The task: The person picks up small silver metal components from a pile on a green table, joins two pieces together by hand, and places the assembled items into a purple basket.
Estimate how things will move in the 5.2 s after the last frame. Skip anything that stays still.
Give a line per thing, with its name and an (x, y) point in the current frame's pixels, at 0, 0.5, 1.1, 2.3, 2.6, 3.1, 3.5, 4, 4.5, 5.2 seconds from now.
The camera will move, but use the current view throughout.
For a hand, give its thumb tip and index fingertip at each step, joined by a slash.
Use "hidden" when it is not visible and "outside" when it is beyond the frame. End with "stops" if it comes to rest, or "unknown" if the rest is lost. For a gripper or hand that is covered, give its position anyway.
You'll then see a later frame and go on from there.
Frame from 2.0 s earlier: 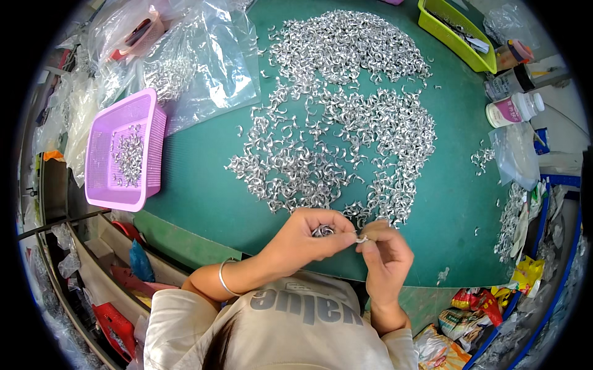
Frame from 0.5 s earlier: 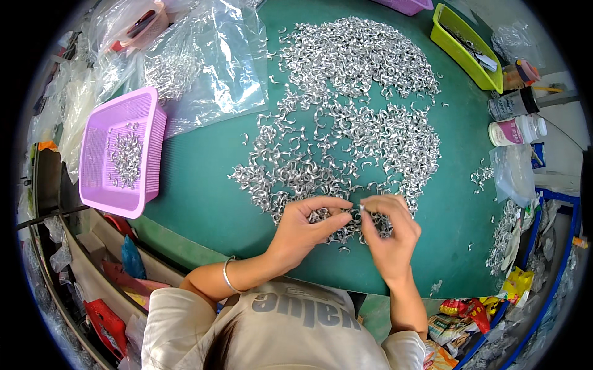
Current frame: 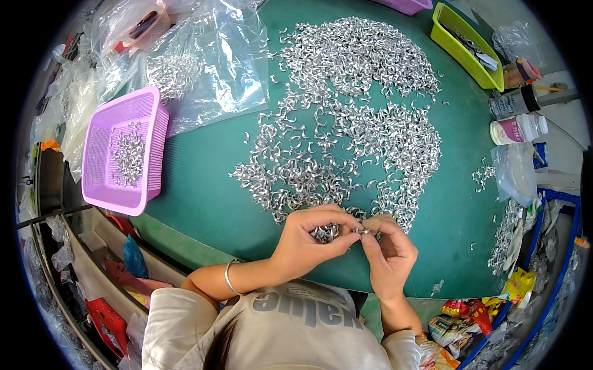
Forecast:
handful of small silver metal pieces: (324, 233) (323, 245) (330, 248) (325, 233) (324, 232) (326, 233) (326, 230) (339, 239) (339, 241) (341, 261)
small curved silver metal piece: hidden hidden hidden hidden hidden hidden (398, 205) (378, 240) (377, 245) (380, 253)
left hand: (351, 238)/(356, 228) (353, 249)/(358, 239) (347, 234)/(347, 243) (344, 228)/(355, 230) (343, 229)/(354, 232) (348, 231)/(357, 234) (349, 234)/(357, 232) (366, 246)/(369, 238) (364, 249)/(368, 246) (366, 252)/(376, 253)
right hand: (359, 237)/(368, 225) (357, 245)/(362, 234) (376, 230)/(396, 211) (402, 195)/(405, 184) (400, 191)/(402, 182) (399, 191)/(402, 184) (395, 211)/(399, 202) (379, 242)/(382, 234) (379, 247)/(385, 239) (375, 257)/(386, 244)

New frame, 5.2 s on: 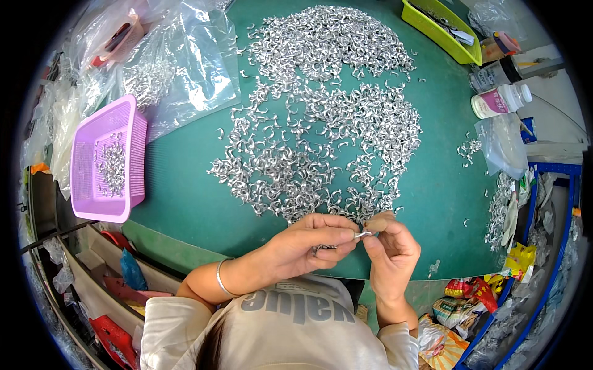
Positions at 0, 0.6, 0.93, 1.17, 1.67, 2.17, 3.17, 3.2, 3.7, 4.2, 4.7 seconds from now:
handful of small silver metal pieces: (322, 247) (315, 232) (287, 199) (274, 196) (288, 211) (300, 214) (326, 232) (326, 232) (325, 231) (254, 208) hidden
small curved silver metal piece: (363, 235) (354, 232) outside hidden hidden hidden hidden hidden hidden hidden hidden
small curved silver metal piece: hidden hidden hidden hidden hidden hidden (368, 228) (368, 228) (367, 227) (298, 192) hidden
left hand: (348, 235)/(359, 236) (340, 236)/(345, 228) (313, 199)/(317, 189) (300, 193)/(307, 187) (311, 208)/(318, 202) (324, 210)/(332, 208) (353, 234)/(357, 221) (353, 234)/(357, 222) (353, 233)/(356, 224) (278, 198)/(278, 190) (132, 163)/(134, 159)
right hand: (360, 240)/(368, 225) (360, 233)/(361, 222) (406, 2)/outside (380, 33)/(381, 24) (322, 234)/(332, 191) (402, 170)/(403, 158) (365, 231)/(377, 218) (366, 231)/(378, 217) (367, 231)/(378, 218) (376, 219)/(381, 206) (367, 205)/(368, 193)

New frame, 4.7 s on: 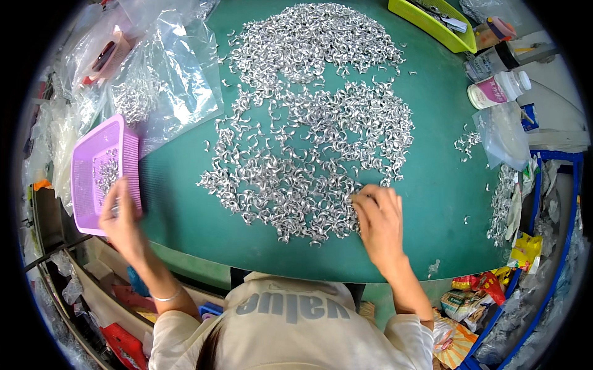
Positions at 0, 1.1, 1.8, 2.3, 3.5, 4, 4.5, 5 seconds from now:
handful of small silver metal pieces: hidden (318, 233) (234, 219) hidden (155, 207) (131, 213) (306, 235) (306, 242)
small curved silver metal piece: hidden (359, 224) (275, 199) hidden hidden hidden hidden hidden
small curved silver metal piece: hidden hidden hidden (370, 193) (177, 178) hidden hidden hidden
small curved silver metal piece: hidden hidden hidden hidden hidden (366, 192) (351, 224) (348, 230)
left hand: (125, 182)/(127, 177) (347, 235)/(350, 219) (260, 206)/(262, 199) (98, 188)/(100, 186) (169, 188)/(170, 185) (145, 188)/(147, 184) (333, 239)/(335, 223) (336, 240)/(339, 227)
right hand: (358, 207)/(358, 196) (362, 227)/(359, 216) (381, 214)/(383, 201) (373, 199)/(373, 188) (370, 203)/(371, 191) (366, 197)/(368, 185) (357, 226)/(352, 214) (348, 234)/(352, 218)

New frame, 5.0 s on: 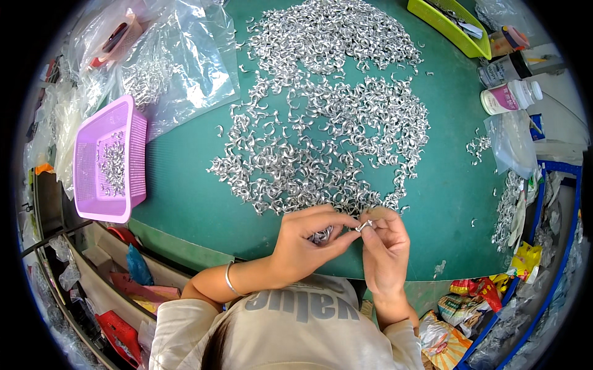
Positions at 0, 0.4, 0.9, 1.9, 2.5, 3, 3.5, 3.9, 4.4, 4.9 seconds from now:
handful of small silver metal pieces: (321, 235) (321, 229) (323, 224) (313, 214) (318, 221) (283, 220) (249, 219) (284, 227) (320, 230) (319, 239)
left hand: (351, 235)/(355, 222) (351, 232)/(353, 223) (349, 231)/(356, 228) (335, 207)/(344, 220) (349, 227)/(354, 219) (93, 167)/(90, 165) (274, 205)/(277, 197) (309, 220)/(313, 212) (350, 232)/(352, 216) (350, 237)/(353, 226)
right hand: (363, 230)/(368, 213) (354, 236)/(366, 219) (356, 237)/(366, 220) (382, 194)/(384, 191) (362, 224)/(367, 210) (362, 202)/(369, 185) (370, 222)/(373, 214) (370, 197)/(370, 182) (368, 220)/(366, 209) (362, 230)/(360, 225)

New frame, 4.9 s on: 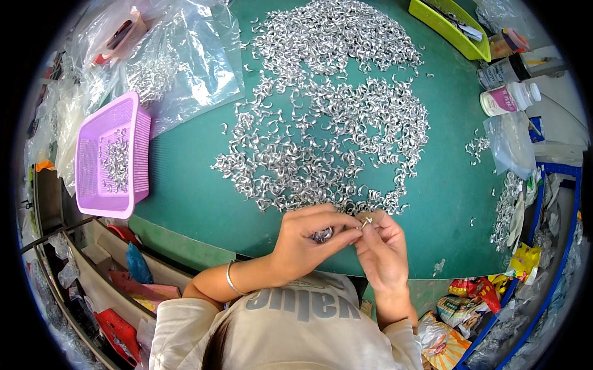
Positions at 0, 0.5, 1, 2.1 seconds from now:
handful of small silver metal pieces: (322, 235) (196, 202) (302, 245) (303, 237)
small curved silver metal piece: (365, 223) (235, 177) hidden hidden
left hand: (352, 234)/(355, 223) (236, 189)/(236, 183) (335, 245)/(337, 236) (332, 240)/(338, 240)
right hand: (364, 227)/(362, 222) (369, 209)/(371, 195) (347, 236)/(346, 223) (335, 253)/(351, 236)

